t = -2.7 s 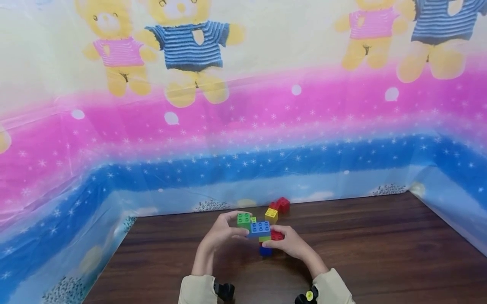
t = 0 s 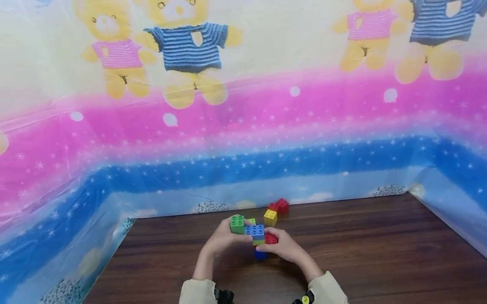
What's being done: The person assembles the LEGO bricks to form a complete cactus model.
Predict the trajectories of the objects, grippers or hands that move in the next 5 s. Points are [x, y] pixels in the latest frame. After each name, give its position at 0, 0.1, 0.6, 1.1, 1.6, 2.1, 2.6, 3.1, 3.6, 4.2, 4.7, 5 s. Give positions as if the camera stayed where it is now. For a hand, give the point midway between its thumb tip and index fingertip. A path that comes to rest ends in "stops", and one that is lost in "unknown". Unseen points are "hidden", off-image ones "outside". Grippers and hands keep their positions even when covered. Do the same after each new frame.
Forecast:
multicolored LEGO cactus assembly: [259, 241] [259, 241] [256, 241] [248, 239] stops
green square LEGO brick: [237, 224] [238, 224] [235, 223] [226, 223] stops
flat lime green LEGO plate: [252, 221] [252, 221] [252, 221] [252, 221] [252, 221] [252, 221] [248, 223] [248, 223] [250, 224] [259, 227] [260, 226] [268, 224]
left hand: [247, 227] [247, 227] [243, 227] [236, 225] stops
right hand: [254, 233] [254, 233] [252, 232] [257, 218] [252, 216] [246, 215] [245, 218] [244, 221] [247, 220] [253, 220] [256, 217] [261, 213]

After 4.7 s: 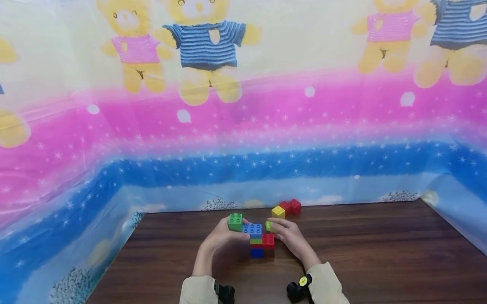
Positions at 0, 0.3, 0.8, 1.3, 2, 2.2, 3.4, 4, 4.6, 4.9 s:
flat lime green LEGO plate: [269, 226] [277, 224] [276, 229] [276, 235] [276, 238] [276, 238] [275, 238] [274, 238] [275, 233] [275, 231]

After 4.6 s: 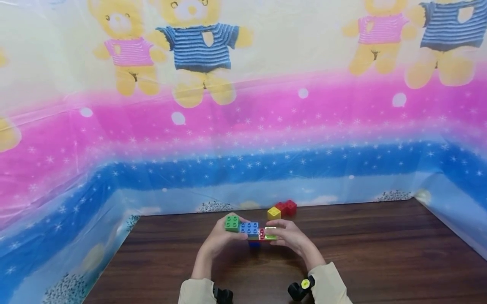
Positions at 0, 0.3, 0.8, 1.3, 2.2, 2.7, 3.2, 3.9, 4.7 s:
right hand: [261, 223] [261, 221] [265, 215] [278, 209] [289, 206] [288, 203] [285, 200] [287, 201] [291, 206]

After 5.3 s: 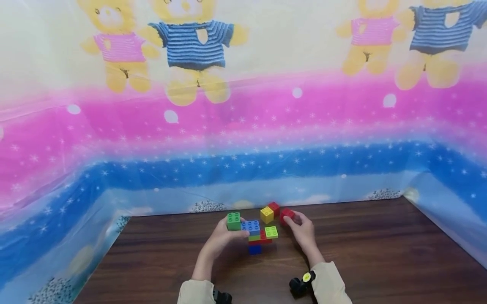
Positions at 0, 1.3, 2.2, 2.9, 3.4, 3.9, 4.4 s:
red square LEGO brick: [287, 216] [282, 214] [279, 222] stops
right hand: [282, 211] [278, 208] [273, 214] stops

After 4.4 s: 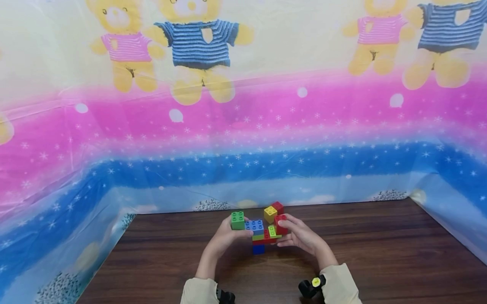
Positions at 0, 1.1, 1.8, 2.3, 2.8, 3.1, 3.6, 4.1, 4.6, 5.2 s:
red square LEGO brick: [278, 207] [278, 207] [278, 207] [278, 207] [278, 207] [278, 207] [279, 207] [278, 208] [281, 210] [290, 211]
right hand: [273, 214] [273, 215] [277, 212] [286, 213] [279, 207] [279, 206] [274, 203] [271, 206] [274, 208] [281, 207]

